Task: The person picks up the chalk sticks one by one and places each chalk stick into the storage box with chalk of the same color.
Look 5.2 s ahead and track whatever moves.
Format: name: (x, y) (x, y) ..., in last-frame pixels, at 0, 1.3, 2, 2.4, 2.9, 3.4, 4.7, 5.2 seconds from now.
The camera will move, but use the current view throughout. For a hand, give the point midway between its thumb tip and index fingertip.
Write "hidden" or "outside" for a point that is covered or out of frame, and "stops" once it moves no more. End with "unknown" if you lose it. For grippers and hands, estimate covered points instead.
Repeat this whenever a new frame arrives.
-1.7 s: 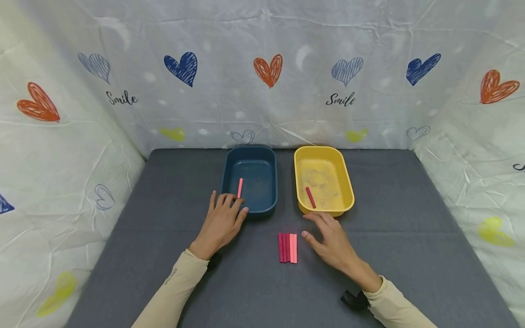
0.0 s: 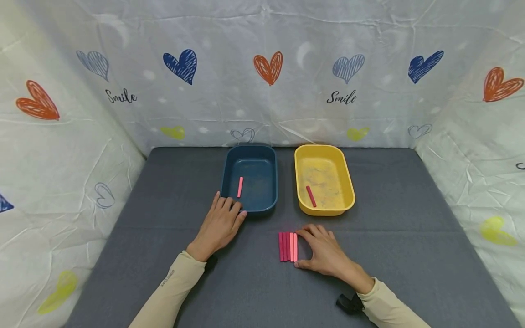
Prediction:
light pink chalk stick: (295, 247) (292, 214) (280, 189) (268, 179) (251, 173) (243, 173) (242, 186) (243, 187)
right hand: (279, 245) (275, 214) (264, 190) (253, 179) (237, 173) (228, 173) (226, 184) (226, 183)

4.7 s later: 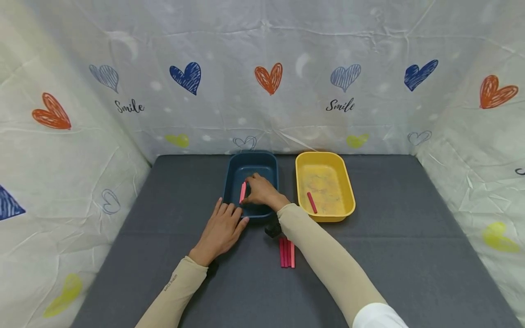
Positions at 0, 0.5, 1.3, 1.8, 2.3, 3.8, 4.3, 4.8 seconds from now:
right hand: (228, 189) (228, 188) (229, 179) (240, 187) (255, 203) (275, 237) (275, 247) (276, 249)

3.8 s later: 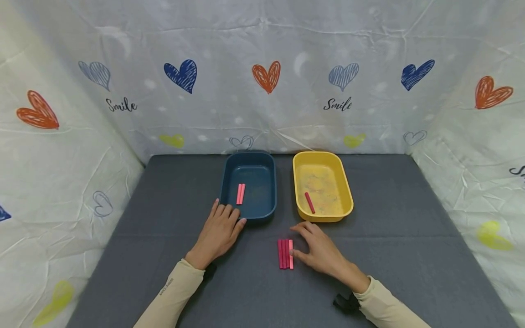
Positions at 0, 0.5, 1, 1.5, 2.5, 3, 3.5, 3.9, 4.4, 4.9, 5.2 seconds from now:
light pink chalk stick: (291, 254) (291, 254) (291, 254) (291, 254) (296, 241) (295, 226) (292, 207) (281, 196) (263, 189) (250, 184) (247, 183)
right hand: (273, 238) (274, 248) (275, 250) (274, 251) (279, 240) (279, 225) (275, 207) (265, 196) (248, 189) (236, 184) (232, 182)

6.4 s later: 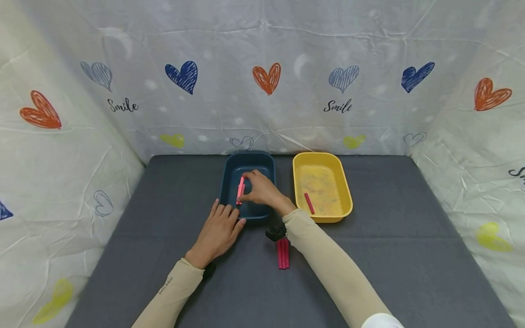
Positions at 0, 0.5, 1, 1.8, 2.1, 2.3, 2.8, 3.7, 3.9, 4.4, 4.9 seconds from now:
right hand: (226, 186) (228, 189) (229, 190) (227, 185) (230, 181) (233, 181) (246, 184) (273, 197) (279, 200) (292, 206) (306, 207)

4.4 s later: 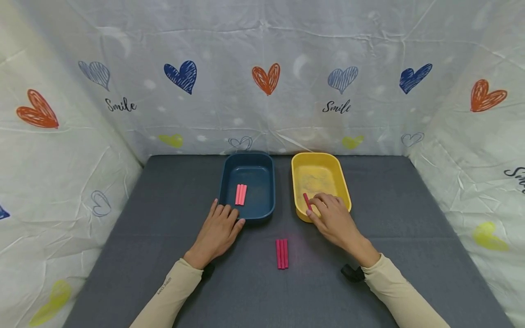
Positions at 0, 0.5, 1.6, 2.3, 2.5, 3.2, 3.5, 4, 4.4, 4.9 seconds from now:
left hand: (226, 217) (226, 218) (226, 218) (228, 213) (227, 210) (243, 218) (254, 229) (260, 237) (263, 245) (263, 251)
right hand: (291, 206) (305, 207) (313, 214) stops

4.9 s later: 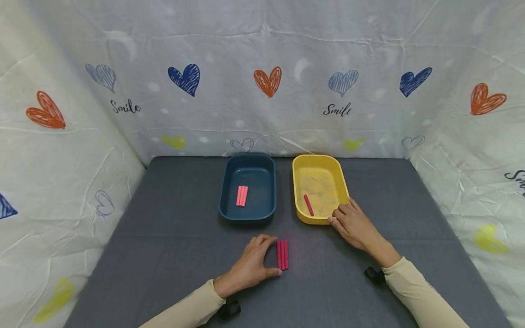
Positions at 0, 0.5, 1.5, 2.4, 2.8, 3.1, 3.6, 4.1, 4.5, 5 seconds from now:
dark pink chalk stick: (279, 255) (279, 255) (278, 254) (282, 221) (287, 209) (294, 204) (304, 197) (313, 191) (317, 188) (319, 187)
left hand: (264, 251) (264, 252) (264, 250) (267, 220) (273, 208) (279, 204) (289, 197) (297, 192) (299, 189) (303, 188)

